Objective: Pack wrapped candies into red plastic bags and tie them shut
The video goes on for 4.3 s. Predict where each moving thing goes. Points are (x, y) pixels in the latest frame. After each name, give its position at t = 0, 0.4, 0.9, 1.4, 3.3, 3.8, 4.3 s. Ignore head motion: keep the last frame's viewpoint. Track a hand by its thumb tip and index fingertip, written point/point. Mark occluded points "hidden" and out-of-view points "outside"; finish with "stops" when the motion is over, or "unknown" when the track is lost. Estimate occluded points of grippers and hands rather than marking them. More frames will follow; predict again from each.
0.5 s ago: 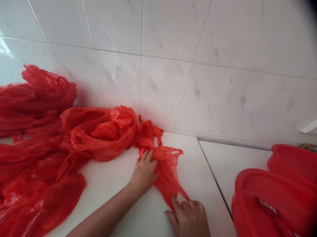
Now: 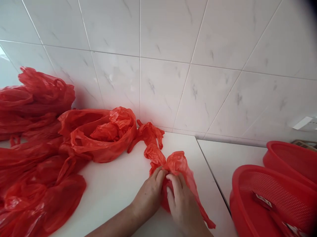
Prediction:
red plastic bag: (177, 179) (171, 177) (170, 186) (169, 196) (172, 187) (171, 188) (178, 190)
left hand: (158, 187)/(170, 175) (151, 175)/(152, 159) (140, 184)/(142, 175) (162, 193)/(164, 183) (152, 175)/(155, 167) (152, 177)/(153, 168) (154, 177)/(156, 167)
right hand: (174, 187)/(167, 176) (184, 187)/(185, 193) unknown

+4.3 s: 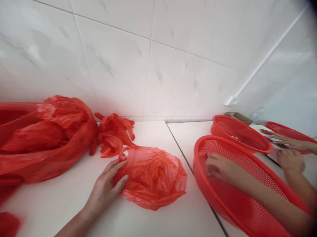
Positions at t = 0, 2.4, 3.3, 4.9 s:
red plastic bag: (153, 176) (149, 182) (146, 179) (149, 170)
red and gold candy packet: hidden (181, 158) (160, 185) hidden
left hand: (126, 174)/(127, 162) (121, 176)/(123, 160) (117, 175)/(119, 159) (114, 174)/(111, 138)

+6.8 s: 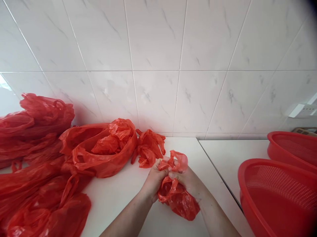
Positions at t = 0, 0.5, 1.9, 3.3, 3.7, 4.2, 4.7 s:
red plastic bag: (178, 191) (181, 190) (179, 193) (182, 193) (183, 196) (184, 190) (66, 210)
left hand: (173, 168)/(169, 165) (180, 185)/(173, 157) (175, 169)/(175, 169) (162, 202)/(168, 205) outside/(175, 197) (178, 211)/(183, 200) (55, 210)/(79, 187)

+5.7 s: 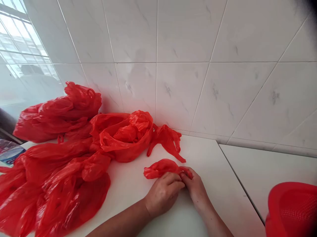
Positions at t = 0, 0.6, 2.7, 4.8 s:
red plastic bag: (166, 169) (188, 166) (187, 194) hidden
left hand: (178, 187)/(187, 187) (149, 163)/(157, 160) (159, 183)/(173, 178) unknown
right hand: (181, 172)/(179, 168) (219, 168)/(220, 171) unknown

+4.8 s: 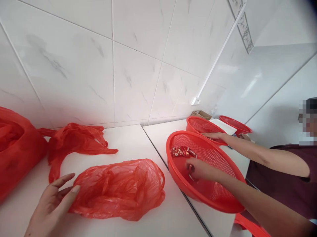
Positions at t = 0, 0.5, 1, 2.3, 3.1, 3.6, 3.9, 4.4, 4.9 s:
red plastic bag: hidden (122, 190) (126, 189) (131, 187) (99, 195) (88, 199) (99, 204) (67, 233) (104, 210)
bunch of red wrapped candies: (185, 157) (179, 151) (178, 149) (119, 185) (107, 187) hidden hidden hidden hidden
right hand: (195, 177)/(190, 172) (175, 153)/(179, 149) (176, 149)/(179, 150) unknown

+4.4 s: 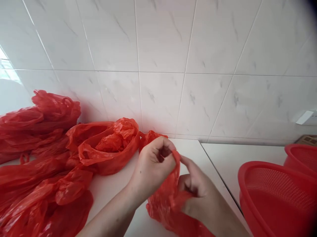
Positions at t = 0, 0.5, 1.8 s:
red plastic bag: (171, 197) (181, 201) (178, 204)
left hand: (175, 157)/(174, 156) (177, 174)/(177, 176) (161, 232)/(156, 172)
right hand: (173, 192)/(173, 160) (183, 169)/(177, 174) (193, 176)/(190, 159)

